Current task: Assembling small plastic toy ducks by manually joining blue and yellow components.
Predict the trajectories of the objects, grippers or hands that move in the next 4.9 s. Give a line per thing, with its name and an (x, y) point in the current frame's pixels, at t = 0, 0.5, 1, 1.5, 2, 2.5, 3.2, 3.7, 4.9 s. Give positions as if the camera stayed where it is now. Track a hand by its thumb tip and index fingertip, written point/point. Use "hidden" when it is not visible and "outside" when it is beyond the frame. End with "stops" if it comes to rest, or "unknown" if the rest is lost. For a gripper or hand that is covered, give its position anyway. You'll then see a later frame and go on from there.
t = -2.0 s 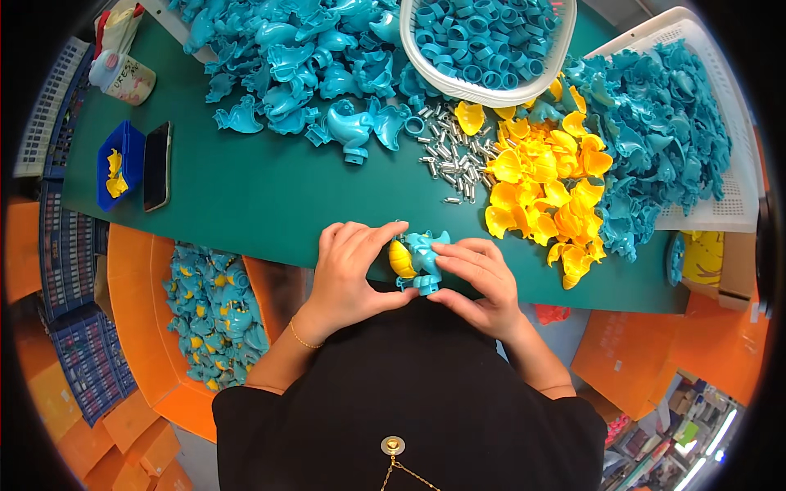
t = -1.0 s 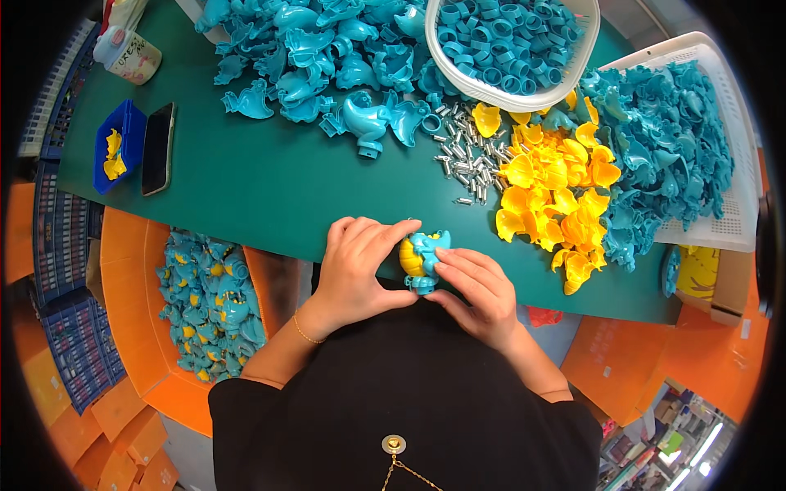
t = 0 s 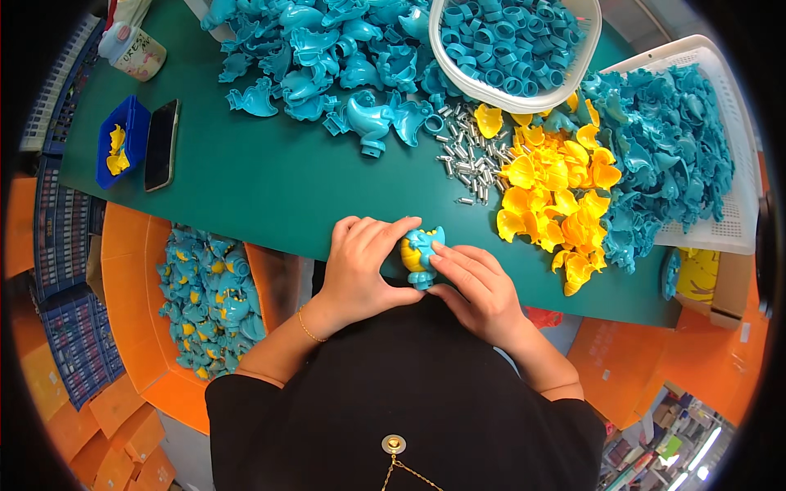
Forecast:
blue and yellow toy body: (420, 257) (422, 257) (421, 254) (425, 255) (426, 261) (430, 264) (428, 261) (428, 270) (440, 269)
left hand: (411, 285)/(419, 223) (411, 283)/(420, 223) (414, 283)/(418, 221) (417, 283)/(422, 224) (421, 288)/(423, 226) (421, 290)/(425, 225) (423, 290)/(424, 222) (417, 292)/(419, 244) (441, 297)/(428, 234)
right hand: (435, 291)/(436, 258) (442, 289)/(439, 259) (443, 288)/(434, 256) (444, 291)/(439, 257) (443, 292)/(437, 244) (451, 294)/(440, 247) (443, 293)/(435, 239) (436, 296)/(435, 270) (452, 309)/(457, 248)

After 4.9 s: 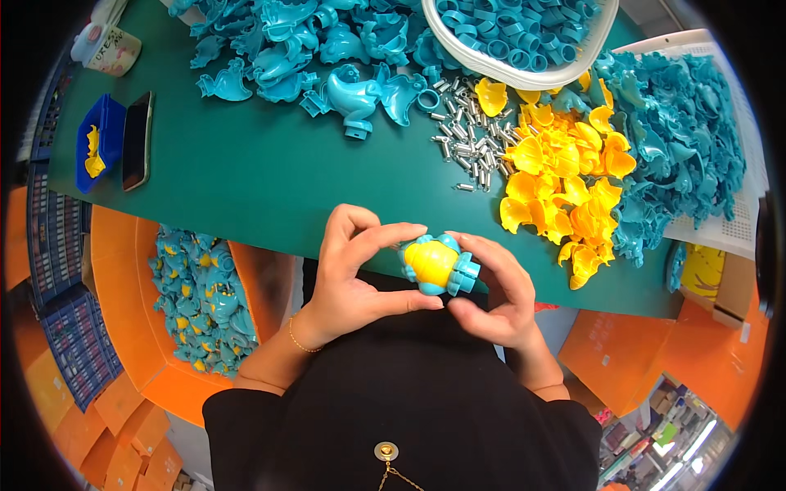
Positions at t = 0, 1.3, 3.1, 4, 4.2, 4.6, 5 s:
blue and yellow toy body: (436, 265) (441, 253) (352, 266) hidden hidden hidden hidden
blue plastic ring: (427, 99) (427, 99) (387, 265) hidden hidden hidden hidden
small metal pin: (464, 187) (464, 187) (464, 187) (444, 237) (467, 244) (440, 229) (454, 229)
blue toy body half shell: (354, 99) (354, 99) (354, 99) (353, 99) (346, 116) (432, 251) (436, 254)
left hand: (437, 297)/(421, 227) (433, 277)/(439, 244) (385, 285)/(360, 232) (369, 117)/(357, 76) (335, 126)/(332, 91) (427, 241)/(430, 210) (408, 270)/(429, 245)
right hand: (450, 309)/(455, 242) (448, 276)/(450, 242) (399, 284)/(399, 258) (455, 246)/(455, 234) (470, 254)/(470, 241) (451, 242)/(448, 231) (463, 237)/(459, 227)

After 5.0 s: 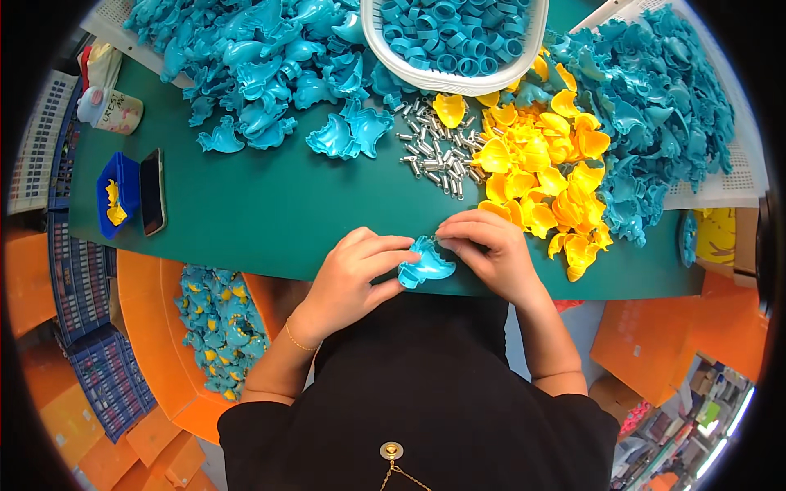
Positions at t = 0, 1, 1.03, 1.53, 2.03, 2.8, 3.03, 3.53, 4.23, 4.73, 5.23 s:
small metal pin: (436, 238) hidden hidden hidden (429, 230) hidden hidden hidden (422, 230) stops
blue toy body half shell: (425, 264) (423, 272) (423, 271) (431, 269) (433, 265) (435, 265) (436, 263) (440, 258) (439, 264) stops
yellow belly piece: (493, 156) (493, 156) (493, 156) (493, 156) (494, 151) (434, 266) (432, 266) (423, 266) stops
left hand: (402, 282)/(416, 256) (429, 301)/(426, 233) (429, 302)/(427, 233) (430, 305)/(433, 234) (435, 301)/(432, 238) (435, 293)/(433, 238) (434, 290)/(432, 239) (432, 290)/(429, 239) (436, 299)/(428, 236) (431, 305)/(425, 233) (431, 304)/(426, 233)
right hand: (448, 245)/(442, 235) (428, 252)/(431, 239) (431, 251)/(433, 238) (456, 236)/(453, 223) (494, 174)/(500, 159) (443, 288)/(442, 253) (439, 290)/(442, 255) (427, 288)/(430, 252) (502, 135)/(509, 130) (459, 243)/(446, 223) (452, 259)/(453, 245)

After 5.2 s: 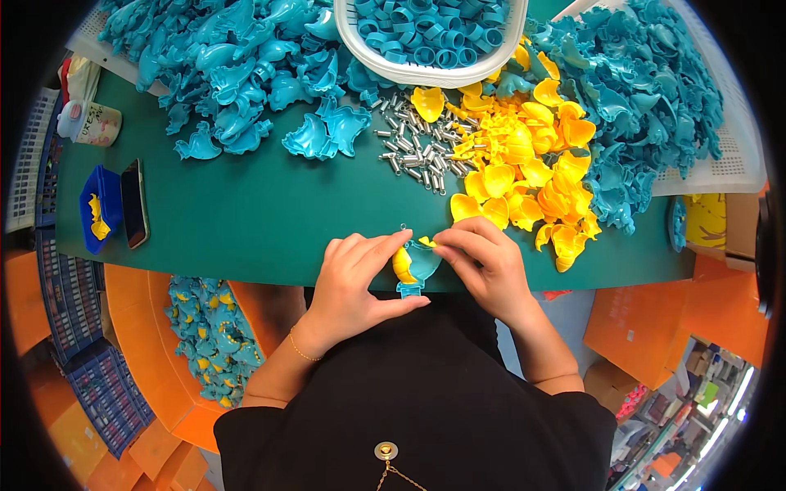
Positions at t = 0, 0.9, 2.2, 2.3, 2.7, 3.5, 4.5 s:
blue toy body half shell: (419, 265) (423, 264) (420, 260) (422, 260) (413, 252) (396, 252) (377, 237)
yellow belly piece: (402, 266) (405, 267) (402, 261) (404, 262) (397, 256) (378, 254) (358, 243)
small yellow spike strip: (426, 242) (426, 244) (421, 240) (424, 239) (415, 231) (396, 231) (375, 216)
blue toy body half shell: hidden hidden (514, 85) (515, 84) (474, 212) (435, 257) (420, 255)
left hand: (418, 303)/(409, 232) (420, 300)/(413, 233) (417, 294)/(410, 228) (418, 294)/(411, 227) (416, 286)/(398, 222) (397, 288)/(380, 219) (387, 276)/(355, 210)
right hand: (437, 257)/(437, 242) (477, 213)/(467, 193) (531, 94)/(533, 78) (523, 93)/(526, 76) (501, 218)/(508, 204) (466, 295)/(445, 261) (432, 290)/(422, 241)

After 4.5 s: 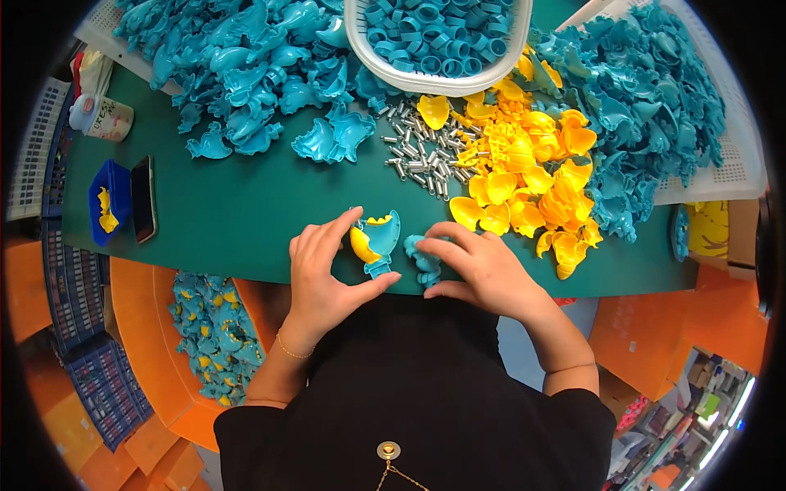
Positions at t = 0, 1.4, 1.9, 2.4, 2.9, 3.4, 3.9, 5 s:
small metal pin: hidden hidden (381, 269) (423, 260) (337, 264) (313, 254) (308, 264) (321, 303)
blue toy body half shell: (381, 241) (412, 255) (399, 268) (401, 261) (377, 266) (352, 257) (352, 260) (365, 303)
yellow belly piece: (362, 245) (401, 253) (413, 266) (395, 262) (375, 258) (347, 250) (348, 256) (363, 299)
small yellow spike strip: (379, 220) hidden (368, 272) (399, 265) hidden hidden hidden hidden
blue toy body half shell: (422, 259) (417, 249) (399, 257) (402, 253) (374, 276) (347, 269) (348, 276) (364, 320)
blue plastic ring: hidden hidden hidden hidden hidden (459, 56) (389, 225) (398, 298)
left hand: (390, 279)/(360, 214) (418, 285)/(397, 217) (398, 299)/(392, 240) (404, 283)/(398, 254) (397, 292)/(388, 236) (378, 279)/(361, 225) (386, 281)/(355, 233) (398, 326)/(372, 278)
right hand: (434, 294)/(425, 246) (413, 283)/(419, 229) (420, 297)/(425, 235) (412, 276)/(406, 241) (401, 256)/(399, 224) (459, 55)/(462, 50) (405, 231)/(412, 225) (403, 316)/(405, 293)

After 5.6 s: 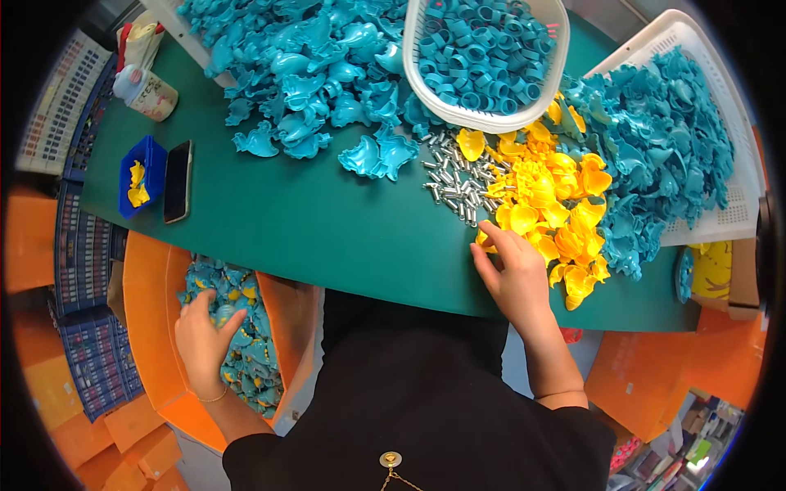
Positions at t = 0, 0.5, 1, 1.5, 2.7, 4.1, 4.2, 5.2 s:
yellow belly piece: (485, 238) (469, 263) (430, 264) (424, 267) (414, 281) stops
blue toy body half shell: (361, 158) (357, 165) (417, 270) (418, 266) (431, 282) stops
small metal pin: hidden hidden hidden hidden hidden (431, 264) (431, 265) (421, 248)
left hand: (239, 312)/(210, 295) (383, 191)/(345, 145) (419, 296)/(420, 236) (420, 295)/(419, 239) (423, 316)/(425, 254) (418, 318)/(419, 258) (418, 318)/(419, 258) (424, 314)/(423, 259)
right hand: (477, 252)/(482, 224) (472, 284)/(478, 248) (436, 285)/(435, 249) (431, 288)/(428, 252) (479, 197)/(471, 190) (435, 260)/(433, 261) (433, 259)/(432, 260) (499, 161)/(501, 151)

